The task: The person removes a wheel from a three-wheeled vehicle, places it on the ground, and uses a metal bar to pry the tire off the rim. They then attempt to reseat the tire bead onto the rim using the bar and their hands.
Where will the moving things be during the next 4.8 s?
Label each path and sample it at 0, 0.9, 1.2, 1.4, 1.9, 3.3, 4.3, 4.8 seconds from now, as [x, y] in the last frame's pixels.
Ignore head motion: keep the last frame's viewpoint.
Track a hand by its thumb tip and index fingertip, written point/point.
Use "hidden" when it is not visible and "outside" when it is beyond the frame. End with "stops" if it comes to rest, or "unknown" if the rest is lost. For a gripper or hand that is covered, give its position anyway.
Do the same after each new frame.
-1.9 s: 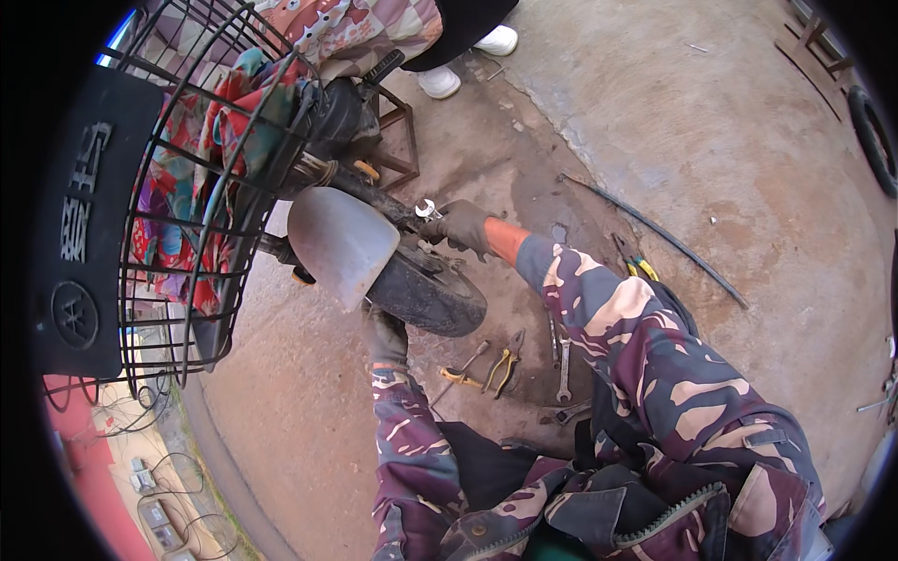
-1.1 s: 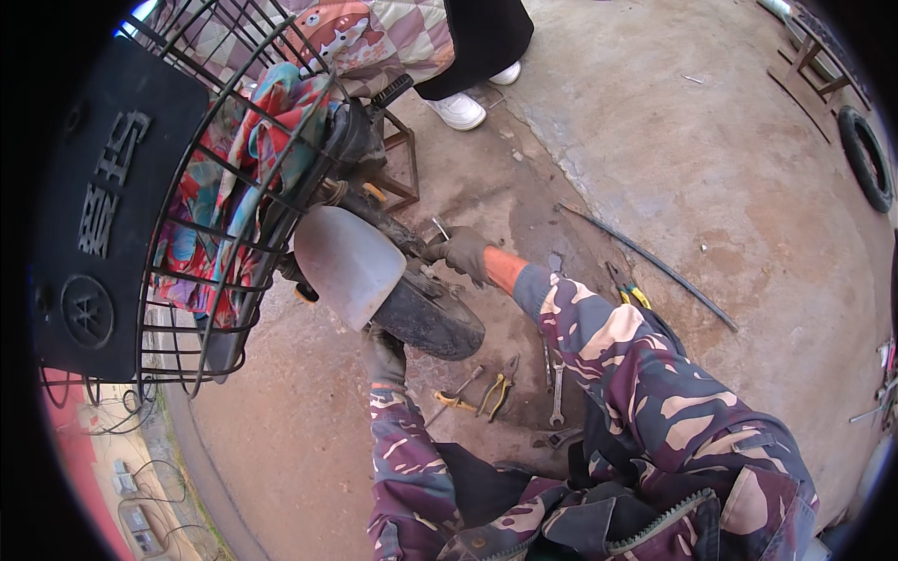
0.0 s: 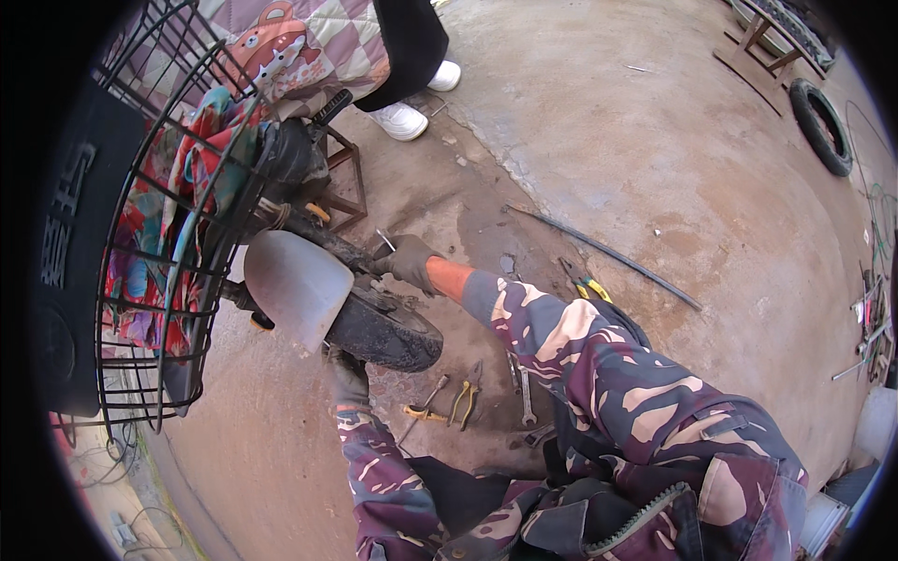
silver open-end wrench: [386, 241] [397, 242] [395, 250] [437, 273] [475, 328] stops
green and yellow pliers: [577, 280] [577, 280] [577, 280] hidden hidden [409, 276] [422, 295] [420, 296]
right hand: [373, 270]/[379, 265] [369, 271]/[379, 269] [390, 264]/[397, 259] [441, 281]/[452, 274] [549, 294]/[557, 283] [425, 290]/[435, 288] [437, 326]/[439, 317] [445, 319]/[435, 319]

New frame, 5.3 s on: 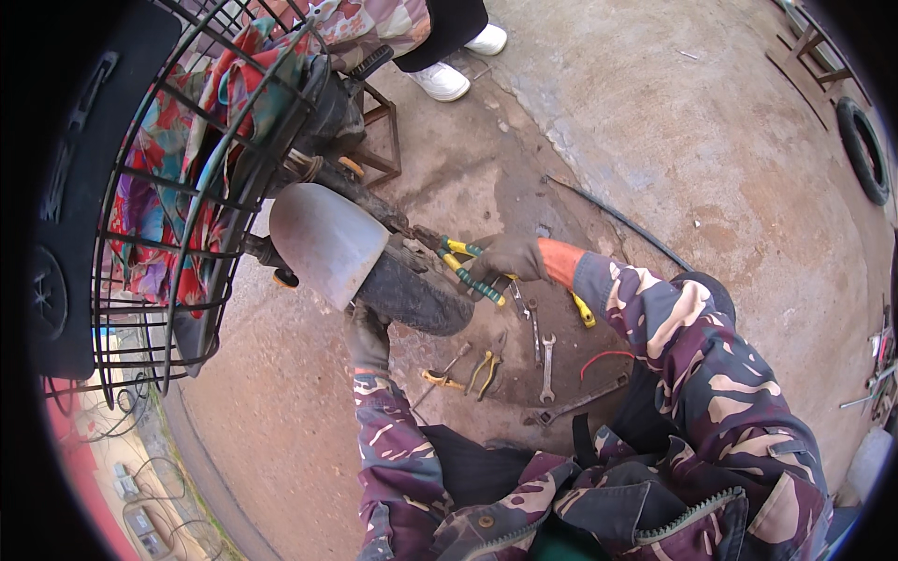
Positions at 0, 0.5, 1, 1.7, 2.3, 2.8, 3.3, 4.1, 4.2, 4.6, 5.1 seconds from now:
silver open-end wrench: [351, 309] hidden hidden hidden hidden hidden [327, 299] [328, 307] [327, 307] [319, 309] [317, 316]
green and yellow pliers: [453, 255] [456, 246] [518, 295] [451, 247] [453, 233] [453, 235] [451, 241] [541, 304] stops
left hand: [361, 295]/[361, 285] [358, 295]/[364, 292] [361, 294]/[365, 293] [364, 291]/[369, 291] [344, 298]/[363, 295] [340, 301]/[359, 296] [344, 298]/[367, 297] [367, 278]/[382, 278] [367, 277]/[382, 278] [361, 284]/[375, 291] [360, 290]/[372, 299]
right hand: [476, 280]/[466, 281] [473, 270]/[463, 270] [527, 307]/[528, 306] [484, 272]/[455, 237] [479, 260]/[455, 226] [483, 258]/[456, 229] [483, 262]/[456, 233] [425, 318]/[433, 260] [420, 323]/[429, 267] [414, 304]/[416, 265] [412, 294]/[411, 260]

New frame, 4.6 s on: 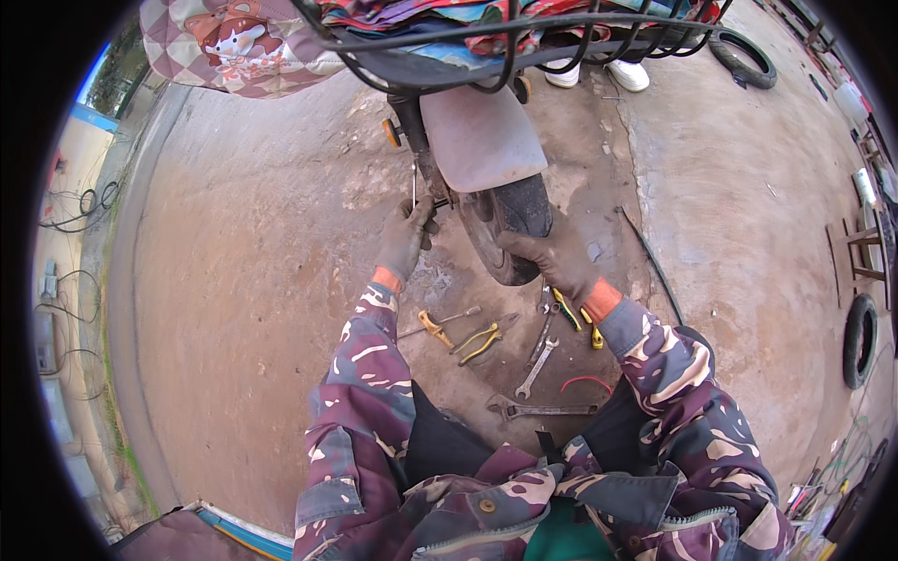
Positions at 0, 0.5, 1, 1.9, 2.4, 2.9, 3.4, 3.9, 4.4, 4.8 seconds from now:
scooter wheel with tire: [505, 224] [504, 224] [502, 228] [506, 228] [514, 238] [508, 219] [502, 224] [465, 219] [471, 240] [479, 248]
silver open-end wrench: [415, 187] [413, 189] [379, 191] [297, 233] [459, 265] [532, 291] stops
long dark axle bolt: [439, 203] [438, 205] [417, 206] [348, 226] [485, 287] [500, 297] stops
left hand: [428, 195]/[431, 211] [424, 199]/[425, 215] [391, 204]/[394, 218] [323, 235]/[329, 238] [469, 283]/[468, 289] [458, 229]/[462, 228] [449, 244]/[451, 244] [436, 230]/[442, 221] [465, 233]/[429, 209] [475, 249]/[439, 221]
right hand: [500, 241]/[509, 208] [507, 231]/[510, 201] [489, 231]/[500, 207] [489, 234]/[496, 212] [504, 236]/[508, 219] [493, 248]/[506, 219] [488, 248]/[503, 225] [463, 247]/[483, 222] [492, 228]/[505, 209] [481, 238]/[502, 177]

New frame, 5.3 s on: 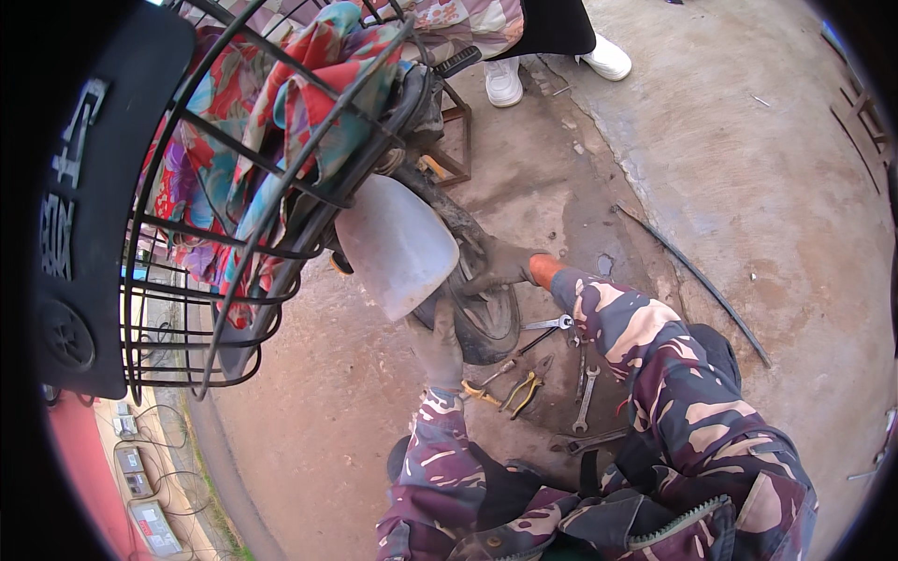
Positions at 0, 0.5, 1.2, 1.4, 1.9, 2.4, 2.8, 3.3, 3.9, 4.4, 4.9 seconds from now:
scooter wheel with tire: [474, 302] [474, 304] [476, 311] [474, 306] [473, 296] [466, 286] stops
round drum brake plate: [476, 259] [475, 262] [484, 243] [488, 235] [494, 234] [475, 209] stops
left hand: [442, 305]/[418, 294] [445, 303]/[424, 289] [447, 299]/[420, 287] [445, 300]/[420, 290] [465, 306]/[433, 299] [465, 304]/[441, 300] [458, 301]/[439, 297] [458, 298]/[437, 295] [452, 298]/[427, 296] [446, 297]/[426, 295] [442, 297]/[423, 294]
right hand: [467, 294]/[471, 239] [467, 290]/[473, 240] [479, 274]/[479, 218] [487, 266]/[487, 205] [494, 262]/[496, 216] [488, 380]/[492, 347] [540, 426]/[535, 401] [575, 429]/[575, 413] [580, 433]/[583, 419] [576, 429]/[577, 415] [571, 426]/[572, 413]

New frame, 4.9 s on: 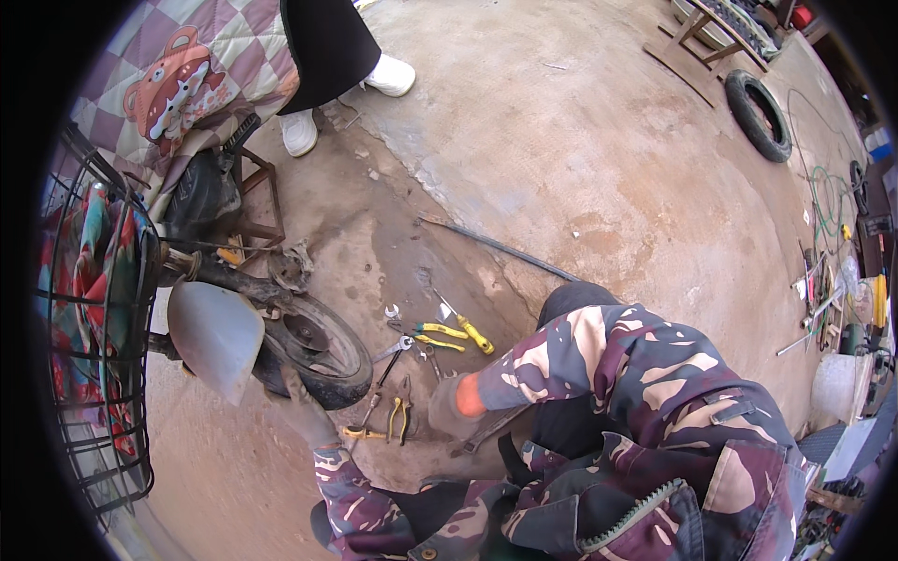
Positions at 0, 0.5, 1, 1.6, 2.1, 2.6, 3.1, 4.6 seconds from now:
scooter wheel with tire: [309, 344] [304, 346] [305, 350] [305, 349] [384, 409] [399, 356] [440, 257] [476, 257]
left hand: [288, 367]/[270, 369] [299, 363]/[263, 384] [301, 367]/[266, 387] [300, 367]/[267, 386] [348, 444]/[331, 443] [352, 423]/[329, 407] [373, 303]/[360, 288] [429, 312]/[428, 301]
right hand: [461, 433]/[455, 420] [472, 416]/[470, 402] [426, 384]/[417, 369] [545, 178]/[552, 154] [574, 203]/[576, 176] stops

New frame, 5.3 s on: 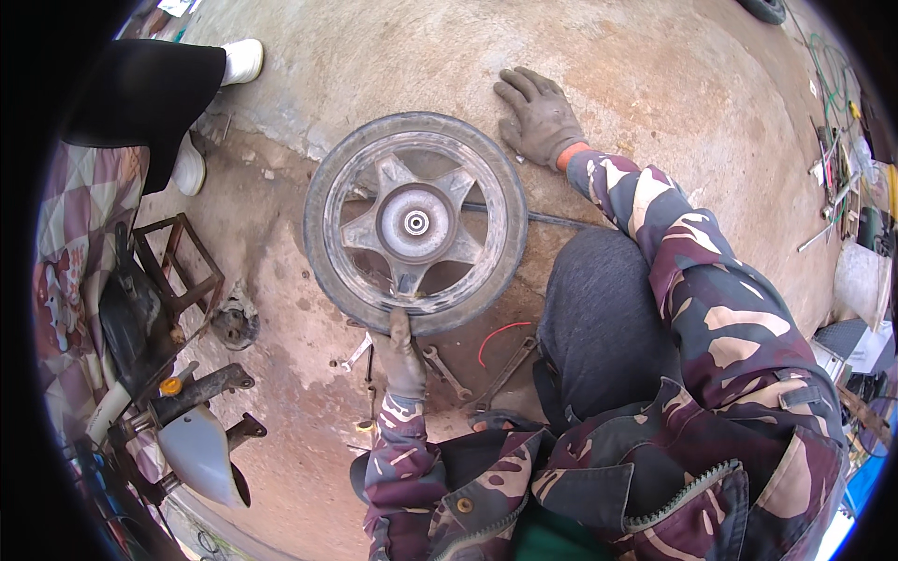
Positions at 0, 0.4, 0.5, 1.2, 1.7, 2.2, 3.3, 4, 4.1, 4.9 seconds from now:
scooter wheel with tire: [415, 223] [417, 226] [418, 227] [426, 231] [430, 233] [433, 233] [449, 217] [479, 180] [481, 179] [475, 183]
left hand: [399, 319]/[383, 296] [399, 318]/[396, 296] [403, 320]/[402, 297] [418, 325]/[413, 305] [421, 328]/[422, 305] [436, 338]/[428, 312] [454, 300]/[469, 284] [504, 271]/[523, 269] [505, 282]/[521, 280] [431, 259]/[434, 258]
right hand: [506, 119]/[502, 82] [506, 118]/[502, 81] [505, 118]/[502, 81] [505, 118]/[502, 82] [506, 119]/[501, 82] [506, 117]/[502, 80] [513, 104]/[507, 87] [541, 73]/[527, 67] [560, 77]/[552, 66] [555, 99]/[558, 78]

